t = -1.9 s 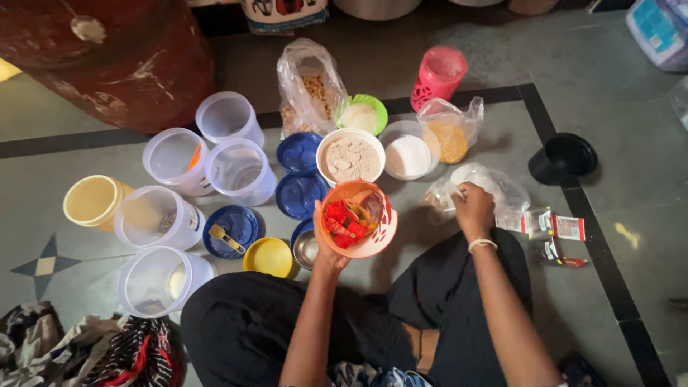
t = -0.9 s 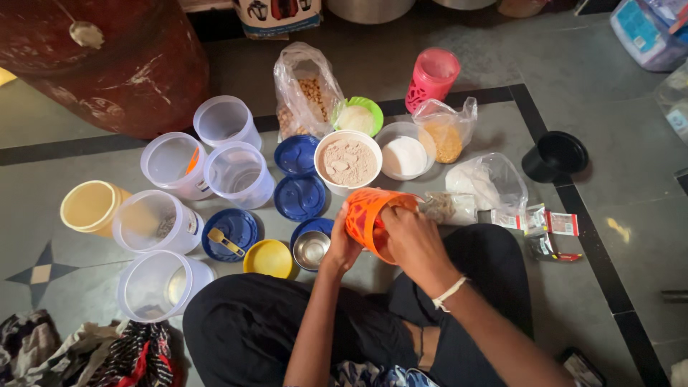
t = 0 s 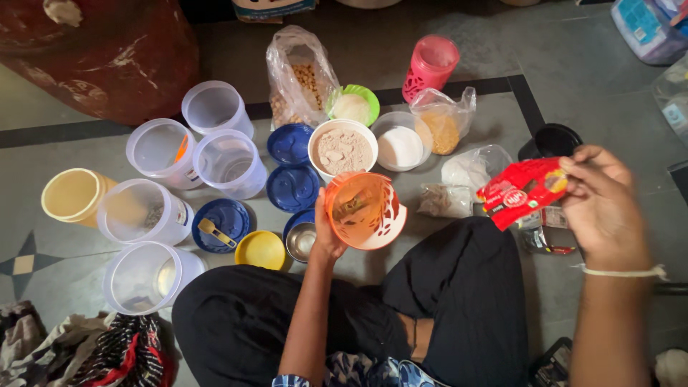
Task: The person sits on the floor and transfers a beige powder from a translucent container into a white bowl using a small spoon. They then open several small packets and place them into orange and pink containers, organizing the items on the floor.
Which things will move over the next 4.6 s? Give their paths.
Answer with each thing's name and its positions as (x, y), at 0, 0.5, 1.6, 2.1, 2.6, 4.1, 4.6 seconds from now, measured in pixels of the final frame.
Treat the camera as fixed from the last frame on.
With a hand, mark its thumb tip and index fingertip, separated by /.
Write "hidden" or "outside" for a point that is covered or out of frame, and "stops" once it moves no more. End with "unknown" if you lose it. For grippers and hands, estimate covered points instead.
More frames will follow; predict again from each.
orange cut-out pattern container: (363, 210) (362, 213) (375, 219) stops
red and yellow turmeric packet: (522, 190) (413, 197) (424, 196) stops
clear spice packet with green label: (356, 202) (351, 206) hidden (395, 212) (391, 215) (412, 212) (448, 203)
left hand: (320, 189)/(356, 179) (319, 189)/(356, 178) (343, 194)/(372, 192) (335, 189)/(366, 185) (338, 189)/(367, 187) (335, 190)/(366, 184) (331, 189)/(366, 181)
right hand: (567, 164)/(579, 158) (447, 195)/(449, 192) (384, 223)/(378, 211) (407, 213)/(405, 189) (408, 213)/(417, 207) (433, 205)/(444, 180) (477, 200)/(490, 171)

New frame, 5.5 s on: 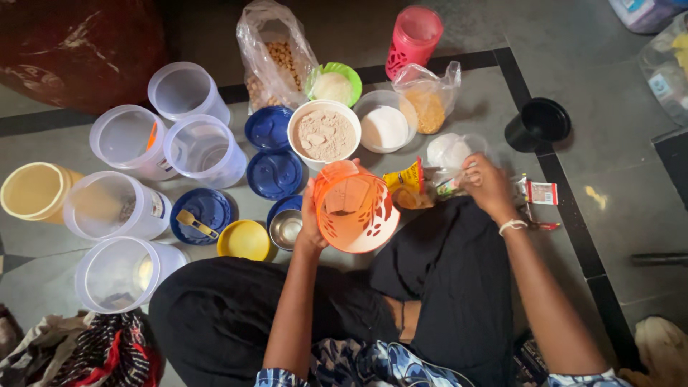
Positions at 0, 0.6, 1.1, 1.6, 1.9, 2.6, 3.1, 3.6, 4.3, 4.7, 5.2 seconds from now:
orange cut-out pattern container: (354, 206) (365, 207) (369, 207) (367, 205) (370, 207) (365, 209) (358, 211) (371, 209) (368, 212) (367, 213) (364, 207)
white paper slips: hidden hidden hidden (395, 216) (408, 222) (480, 208) (516, 232) (548, 254) stops
left hand: (310, 175)/(354, 165) (319, 176)/(358, 166) (333, 179)/(361, 173) (329, 176)/(361, 169) (328, 178)/(360, 170) (322, 178)/(361, 171) (315, 179)/(356, 169) (334, 184)/(361, 173) (334, 184)/(366, 174) (332, 184)/(365, 173) (321, 190)/(341, 161)
right hand: (458, 183)/(466, 168) (431, 205)/(417, 204) (364, 212)/(351, 185) (408, 236)/(409, 230) (420, 241)/(428, 238) (503, 216)/(514, 211) (518, 210)/(535, 189) (379, 240)/(373, 232) (372, 232)/(368, 220) (371, 233)/(359, 218) (453, 208)/(429, 195)

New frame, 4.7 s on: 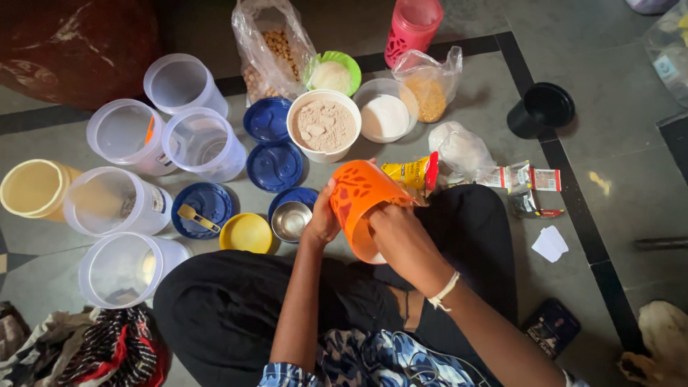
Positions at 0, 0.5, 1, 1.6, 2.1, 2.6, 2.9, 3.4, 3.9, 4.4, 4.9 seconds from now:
orange cut-out pattern container: (369, 204) (366, 198) (396, 206) (397, 205) (380, 196) (336, 200) (337, 193) (406, 202) (478, 167) (644, 188) (658, 202)
left hand: (333, 176)/(366, 164) (321, 183)/(342, 152) (386, 221)/(372, 159) (391, 228)/(377, 160) (356, 211)/(340, 148) (278, 192)/(304, 161) (288, 196)/(297, 159) (396, 228)/(381, 160) (463, 194)/(437, 117) (635, 223)/outside (655, 218)/(659, 154)
right hand: (374, 225)/(361, 210) (456, 198)/(432, 185) (408, 204)/(394, 190) (411, 202)/(393, 189) (407, 206)/(392, 193) (412, 202)/(391, 195) (419, 200)/(389, 193) (404, 211)/(388, 197) (393, 218)/(377, 206) (372, 225)/(332, 221) (360, 226)/(325, 223)

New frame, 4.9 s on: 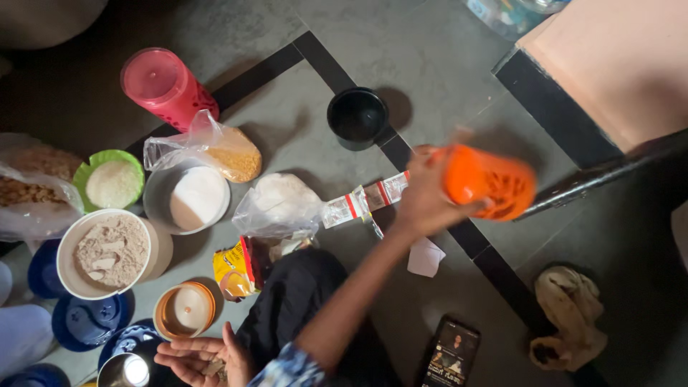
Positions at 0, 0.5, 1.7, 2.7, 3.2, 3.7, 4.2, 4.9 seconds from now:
orange cut-out pattern container: (486, 183) (272, 122) (321, 249) (313, 128) (308, 119) stops
small clear bag of brown spices: hidden hidden hidden hidden (289, 235) (289, 235) (281, 225) (216, 273)
left hand: (487, 204)/(464, 132) (231, 150)/(265, 120) (264, 235)/(298, 221) (294, 125)/(281, 108) (279, 248)/(283, 241) (279, 227)/(287, 196) (269, 223)/(276, 201) (225, 278)/(207, 252)
right hand: (217, 333)/(169, 356) (211, 333)/(170, 352) (414, 215)/(391, 189) (428, 305)/(428, 318) (406, 316)/(413, 318) (407, 311)/(415, 319) (412, 301)/(420, 318) (411, 282)/(411, 294)

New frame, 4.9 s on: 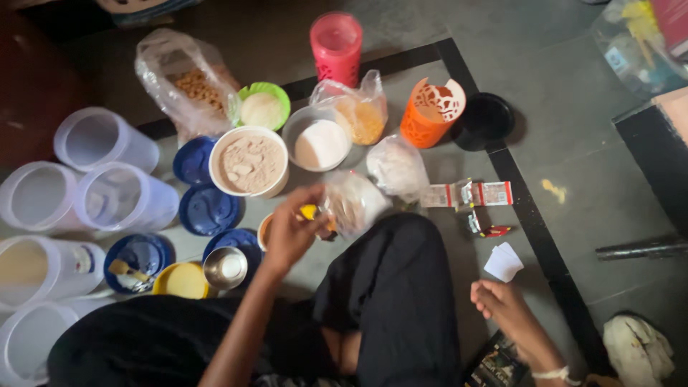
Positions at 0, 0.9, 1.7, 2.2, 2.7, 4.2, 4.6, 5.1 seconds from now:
small clear bag of brown spices: (353, 202) (324, 290) (327, 290) (334, 294) (332, 288) (314, 275) (317, 280) (311, 282)
left hand: (332, 217)/(324, 191) (317, 296)/(313, 262) (321, 297)/(317, 263) (322, 301)/(323, 271) (322, 292)/(325, 264) (311, 270)/(322, 260) (320, 279)/(317, 268) (307, 275)/(312, 256)
right hand: (474, 287)/(469, 299) (358, 252)/(358, 256) (358, 256)/(355, 255) (371, 260)/(370, 260) (367, 288)/(366, 287) (355, 268)/(344, 276) (338, 259)/(331, 269) (328, 264)/(322, 266)

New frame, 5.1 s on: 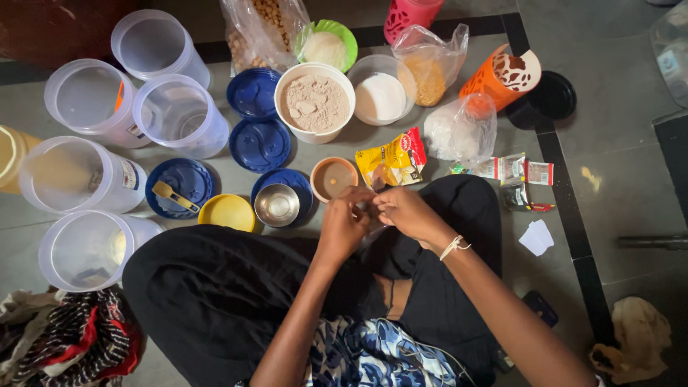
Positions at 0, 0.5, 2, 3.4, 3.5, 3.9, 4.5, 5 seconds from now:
red and yellow turmeric packet: (390, 159) (390, 159) (392, 164) (390, 183) (391, 191) (386, 203) (407, 170) (398, 159)
small clear bag of brown spices: (372, 218) (372, 221) (364, 144) stops
left hand: (366, 213)/(375, 195) (372, 214)/(379, 192) (304, 176)/(297, 158) (341, 177)/(355, 167) (333, 178)/(363, 173) (330, 172)/(340, 188) (315, 174)/(324, 172) (313, 176)/(320, 176)
right hand: (379, 208)/(371, 210) (380, 212)/(375, 209) (414, 160)/(430, 140) (415, 168)/(414, 161) (405, 170)/(409, 171) (404, 177)/(410, 180) (419, 164)/(424, 153) (411, 154)/(408, 137)

